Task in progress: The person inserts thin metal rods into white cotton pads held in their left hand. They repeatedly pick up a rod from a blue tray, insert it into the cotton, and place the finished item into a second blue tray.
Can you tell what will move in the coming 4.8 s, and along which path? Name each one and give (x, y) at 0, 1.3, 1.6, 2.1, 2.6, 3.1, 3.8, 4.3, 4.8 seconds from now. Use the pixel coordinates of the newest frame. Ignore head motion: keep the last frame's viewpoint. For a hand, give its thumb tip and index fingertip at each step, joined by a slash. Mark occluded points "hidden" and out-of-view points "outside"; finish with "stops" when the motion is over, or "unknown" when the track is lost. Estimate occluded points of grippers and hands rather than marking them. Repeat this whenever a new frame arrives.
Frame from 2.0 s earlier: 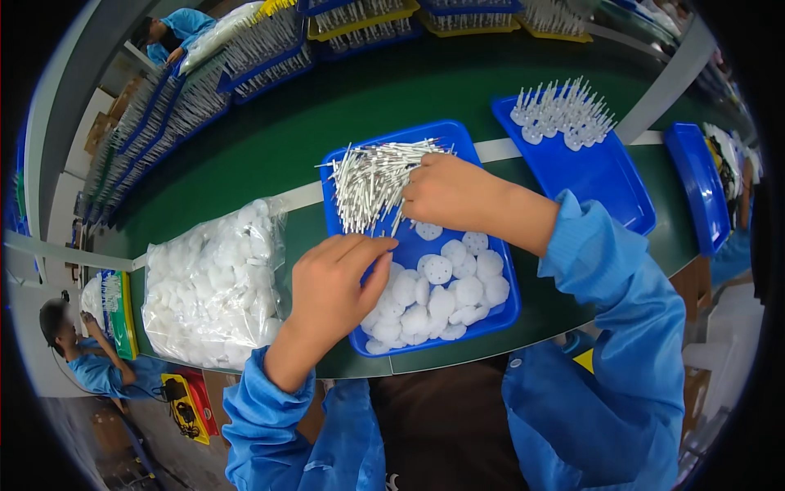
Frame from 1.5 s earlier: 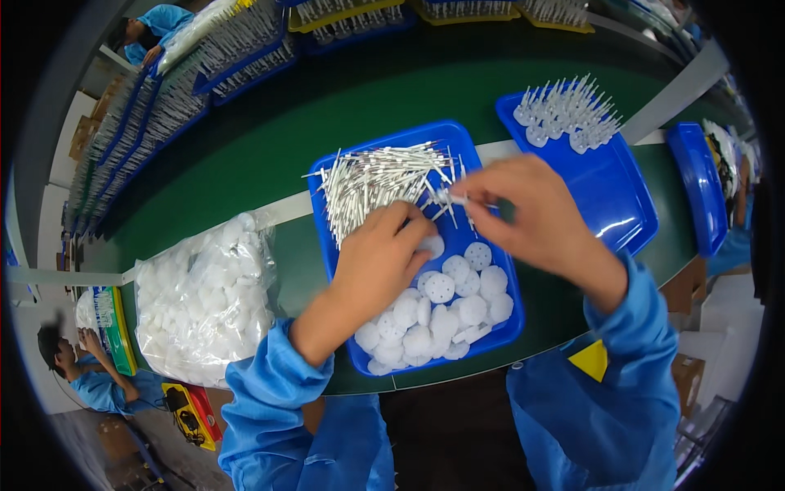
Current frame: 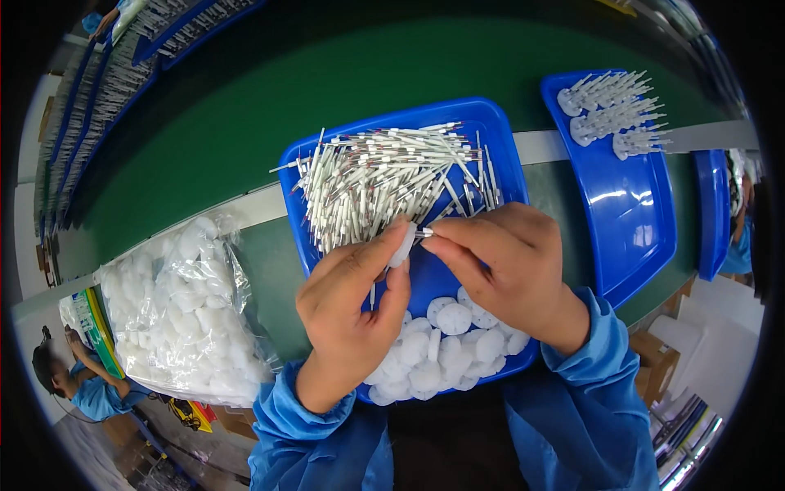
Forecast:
white perforated disc: (402, 245) (423, 265) (428, 273) (393, 286) (385, 254) (400, 251) (412, 263) (426, 276) (326, 261)
thin white metal-tipped rod: (424, 232) hidden hidden (419, 314) (415, 288) (434, 286) hidden hidden (352, 301)
thin white metal-tipped rod: hidden hidden hidden hidden (444, 263) (421, 252) hidden hidden (357, 299)
left hand: (393, 263)/(399, 222) (420, 278)/(421, 236) (422, 282)/(431, 242) (408, 293)/(389, 253) (392, 267)/(383, 224) (387, 266)/(395, 226) (420, 291)/(396, 237) (419, 290)/(422, 255) (319, 269)/(324, 232)
right hand: (432, 246)/(443, 231) (438, 283)/(432, 237) (438, 265)/(436, 232) (475, 246)/(470, 238) (443, 267)/(426, 253) (423, 268)/(429, 255) (435, 269)/(432, 235) (442, 272)/(436, 243) (421, 271)/(411, 261)

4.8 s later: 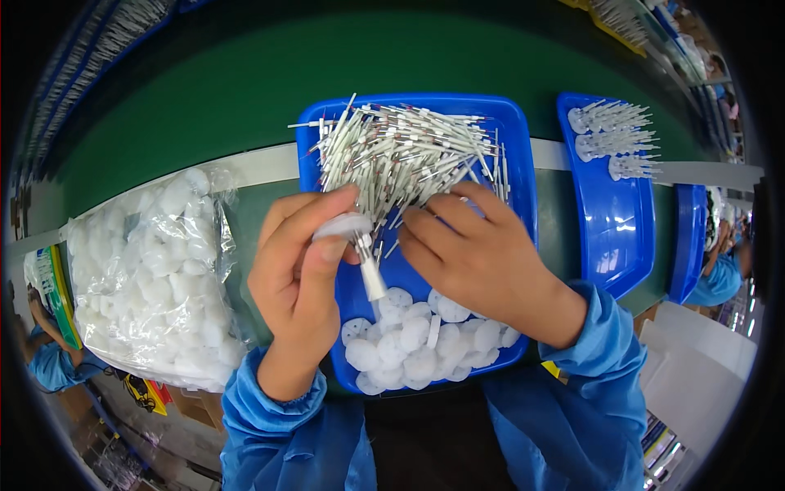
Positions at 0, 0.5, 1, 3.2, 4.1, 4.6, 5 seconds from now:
white perforated disc: (343, 227) (397, 237) (398, 235) (439, 260) (388, 295) (401, 246) (400, 244)
thin white metal-tipped rod: (369, 274) (411, 287) (418, 287) hidden (377, 345) (399, 295) (405, 299)
thin white metal-tipped rod: (375, 271) (427, 277) (433, 271) hidden (398, 335) (412, 286) (413, 286)
thin white metal-tipped rod: hidden (457, 255) (455, 243) hidden (406, 336) (428, 280) (433, 281)
left hand: (337, 235)/(348, 195) (398, 251)/(405, 210) (397, 252)/(400, 208) (435, 281)/(438, 238) (398, 314)/(400, 265) (391, 263)/(404, 223) (392, 260)/(401, 217)
right hand: (428, 255)/(419, 244) (458, 258)/(471, 246) (454, 250)/(456, 234) (439, 277)/(443, 232) (480, 241)/(473, 225) (471, 266)/(475, 254) (448, 262)/(448, 243)

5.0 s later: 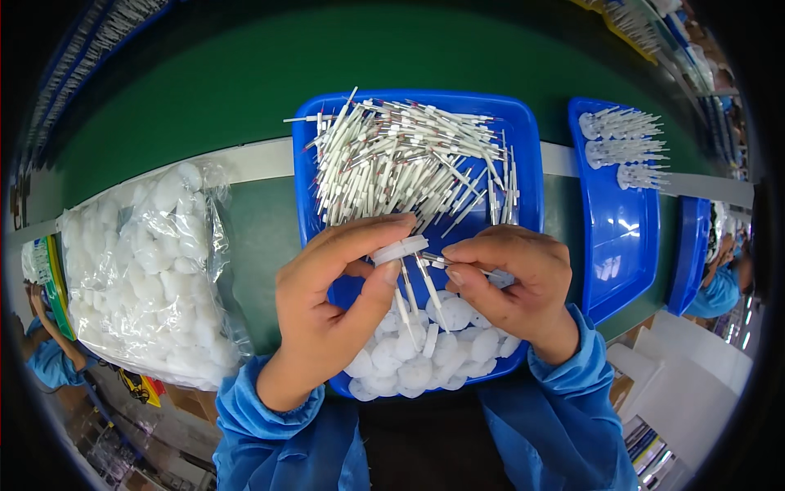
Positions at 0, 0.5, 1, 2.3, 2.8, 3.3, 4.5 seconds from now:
white perforated disc: (399, 249) (392, 243) (409, 248) (430, 277) (404, 281) (401, 265) (409, 255)
thin white metal-tipped rod: (402, 308) (410, 293) hidden hidden hidden (412, 310) hidden
thin white metal-tipped rod: (411, 295) (414, 288) hidden hidden hidden (425, 303) hidden
thin white metal-tipped rod: (451, 263) (432, 250) (428, 246) hidden hidden (442, 300) (445, 283)
thin white metal-tipped rod: hidden hidden hidden hidden hidden (453, 274) (431, 250)
left hand: (390, 266)/(400, 222) (384, 269)/(393, 220) (391, 271)/(408, 231) (427, 302)/(432, 247) (420, 317)/(423, 262) (384, 289)/(416, 236) (399, 284)/(405, 241)
right hand: (449, 269)/(449, 250) (438, 267)/(441, 242) (430, 262)/(446, 247) (448, 273)/(454, 248) (488, 232)/(489, 214) (451, 280)/(450, 262) (444, 273)/(446, 246)

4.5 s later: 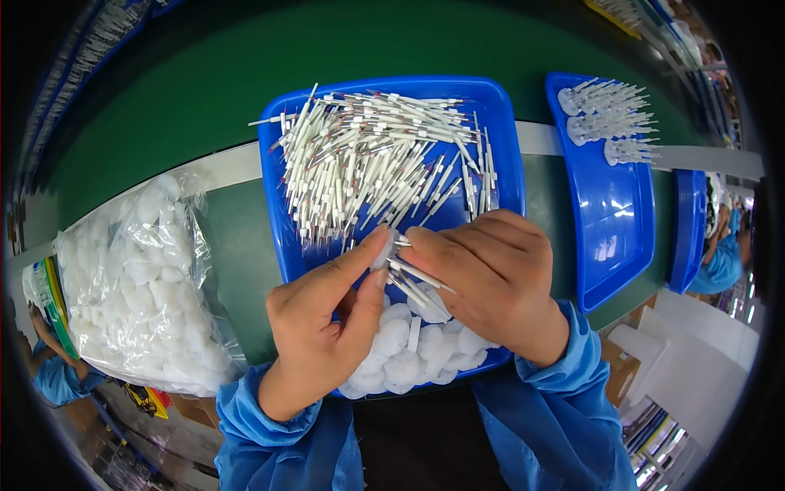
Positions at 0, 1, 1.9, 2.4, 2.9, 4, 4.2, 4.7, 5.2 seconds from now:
white perforated disc: (384, 248) (405, 269) (419, 256) (414, 251) (414, 262) (602, 157) stops
white perforated disc: hidden hidden hidden hidden hidden (372, 308) (369, 318) (389, 226) (366, 221)
thin white metal-tipped rod: hidden hidden hidden hidden hidden hidden hidden (420, 224) (437, 207)
left hand: (377, 278)/(378, 234) (404, 295)/(405, 241) (385, 269)/(404, 246) (388, 267)/(391, 252) (374, 277)/(383, 253) (368, 257)/(370, 236) (355, 319)/(372, 285) (379, 242)/(386, 211) (367, 235)/(371, 188)
right hand: (422, 265)/(419, 237) (421, 271)/(425, 241) (450, 265)/(448, 249) (460, 272)/(459, 257) (435, 272)/(432, 271) (478, 203)/(472, 198) (470, 214)/(465, 203) (433, 242)/(448, 219) (454, 227)/(452, 212)

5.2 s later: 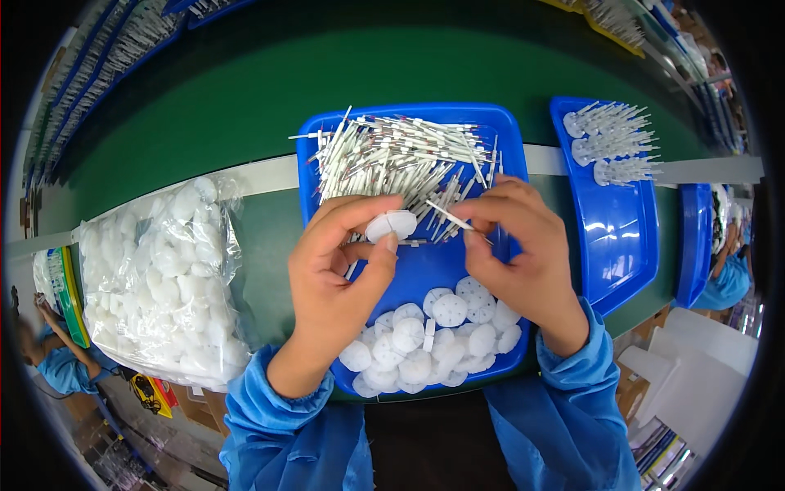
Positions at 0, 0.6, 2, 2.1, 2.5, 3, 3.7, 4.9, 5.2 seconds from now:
white perforated disc: (391, 227) (400, 232) (430, 222) (433, 236) (430, 256) (404, 270) (395, 238) (408, 245) (415, 250)
thin white metal-tipped rod: (453, 218) (452, 245) hidden hidden hidden hidden (428, 281) hidden hidden
thin white metal-tipped rod: hidden hidden hidden hidden hidden hidden (451, 259) (428, 235) hidden
left hand: (390, 241)/(395, 200) (400, 252)/(399, 199) (436, 254)/(423, 204) (437, 264)/(424, 212) (429, 278)/(428, 233) (421, 284)/(403, 248) (397, 251)/(397, 213) (410, 269)/(407, 226) (422, 276)/(415, 226)
right hand: (467, 237)/(466, 223) (443, 249)/(443, 233) (460, 231)/(466, 216) (455, 249)/(460, 222) (452, 263)/(448, 224) (485, 261)/(486, 239) (447, 265)/(445, 251) (428, 250)/(438, 236) (442, 254)/(443, 217)

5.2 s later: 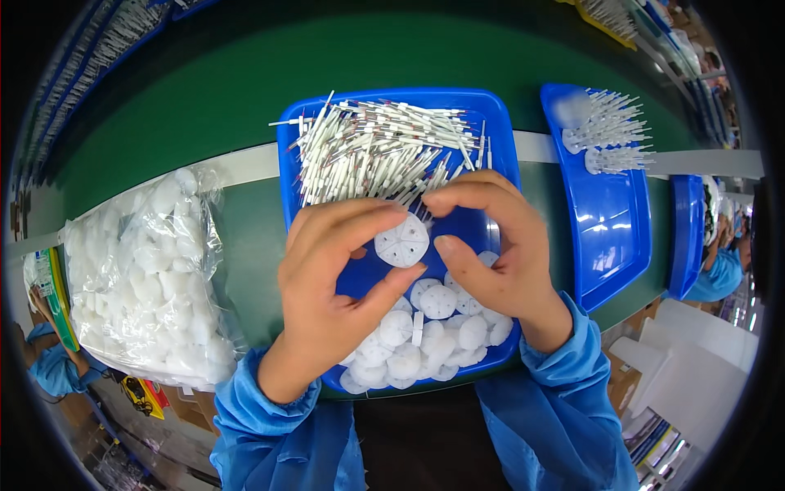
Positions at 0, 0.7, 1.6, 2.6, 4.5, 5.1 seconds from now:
white perforated disc: (401, 239) (416, 247) (387, 230) (386, 229) (419, 255) (383, 253)
thin white metal-tipped rod: hidden hidden (400, 278) (402, 274) hidden (375, 302)
thin white metal-tipped rod: hidden hidden (416, 268) hidden hidden (398, 300)
thin white metal-tipped rod: hidden hidden (453, 239) (414, 232) hidden (408, 295)
left hand: (409, 267)/(400, 215) (407, 271)/(425, 225) (387, 244)/(391, 207) (377, 243)/(388, 205) (411, 271)/(430, 228) (389, 269)/(391, 231)
right hand: (430, 243)/(430, 205) (443, 253)/(446, 223) (449, 243)/(449, 230) (413, 248)/(426, 238) (439, 246)/(438, 226) (467, 229)/(455, 209)

